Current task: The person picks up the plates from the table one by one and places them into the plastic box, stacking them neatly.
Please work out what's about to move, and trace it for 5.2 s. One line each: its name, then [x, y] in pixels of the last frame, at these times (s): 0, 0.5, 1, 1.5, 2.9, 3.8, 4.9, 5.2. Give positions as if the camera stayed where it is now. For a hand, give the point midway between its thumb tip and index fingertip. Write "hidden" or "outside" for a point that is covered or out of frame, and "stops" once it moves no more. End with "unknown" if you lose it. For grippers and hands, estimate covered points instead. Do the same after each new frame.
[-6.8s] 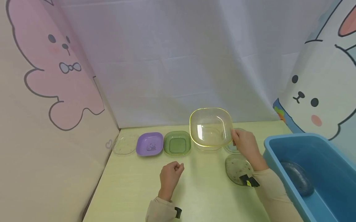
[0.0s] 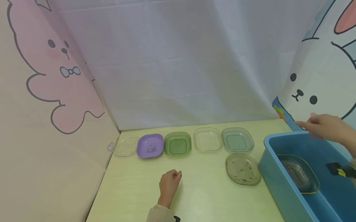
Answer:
dirty gray transparent plate: [243, 169] [243, 169] [243, 169] [243, 169] [243, 169] [243, 168] [206, 171] [201, 169]
left hand: [179, 176] [181, 177] [185, 174] [182, 173] [222, 169] [227, 173] [191, 179] [186, 178]
right hand: [301, 129] [264, 106] [232, 112] [233, 162] [244, 171] [245, 174] [242, 173] [241, 173]

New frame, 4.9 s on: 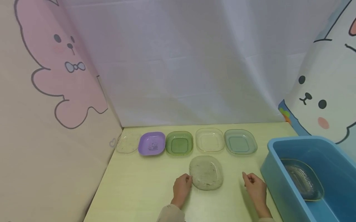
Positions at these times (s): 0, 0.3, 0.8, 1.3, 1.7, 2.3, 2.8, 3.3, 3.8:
dirty gray transparent plate: [206, 173] [201, 170] [200, 161] [201, 158] [201, 160] [200, 161] [202, 158] [213, 146] [221, 128]
left hand: [191, 180] [186, 178] [184, 168] [184, 164] [185, 166] [185, 167] [185, 166] [180, 169] [180, 169]
right hand: [244, 177] [242, 176] [242, 176] [234, 172] [221, 171] [216, 172] [218, 170] [230, 159] [240, 140]

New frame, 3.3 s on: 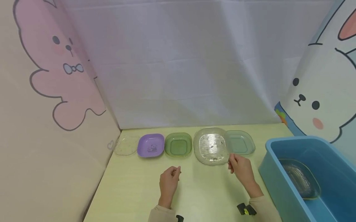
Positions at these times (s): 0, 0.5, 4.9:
dirty gray transparent plate: [212, 146] [221, 128] hidden
left hand: [180, 170] [180, 171] [166, 184]
right hand: [229, 159] [239, 140] unknown

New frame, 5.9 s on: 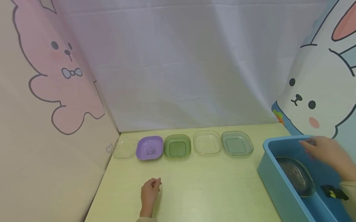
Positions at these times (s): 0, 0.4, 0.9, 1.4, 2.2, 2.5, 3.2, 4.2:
dirty clear plate: [126, 148] [126, 148] [126, 148] [126, 148] [126, 148] [126, 148] [126, 148] [131, 157]
left hand: [160, 182] [157, 181] [159, 178] [159, 182] [127, 165] [121, 161] [126, 160] [120, 174]
right hand: [304, 146] [266, 126] [224, 123] [228, 161] [244, 177] [248, 181] [253, 187] [243, 183]

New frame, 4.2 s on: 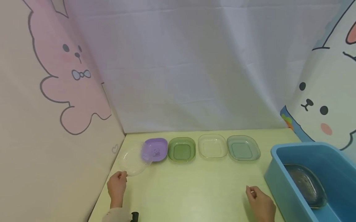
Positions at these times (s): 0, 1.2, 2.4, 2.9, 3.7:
dirty clear plate: [135, 158] [191, 177] [208, 179] [210, 173] [225, 125]
left hand: [124, 175] [173, 187] [190, 189] [190, 183] [184, 186]
right hand: [249, 190] [253, 190] [226, 191] [228, 184] [246, 138]

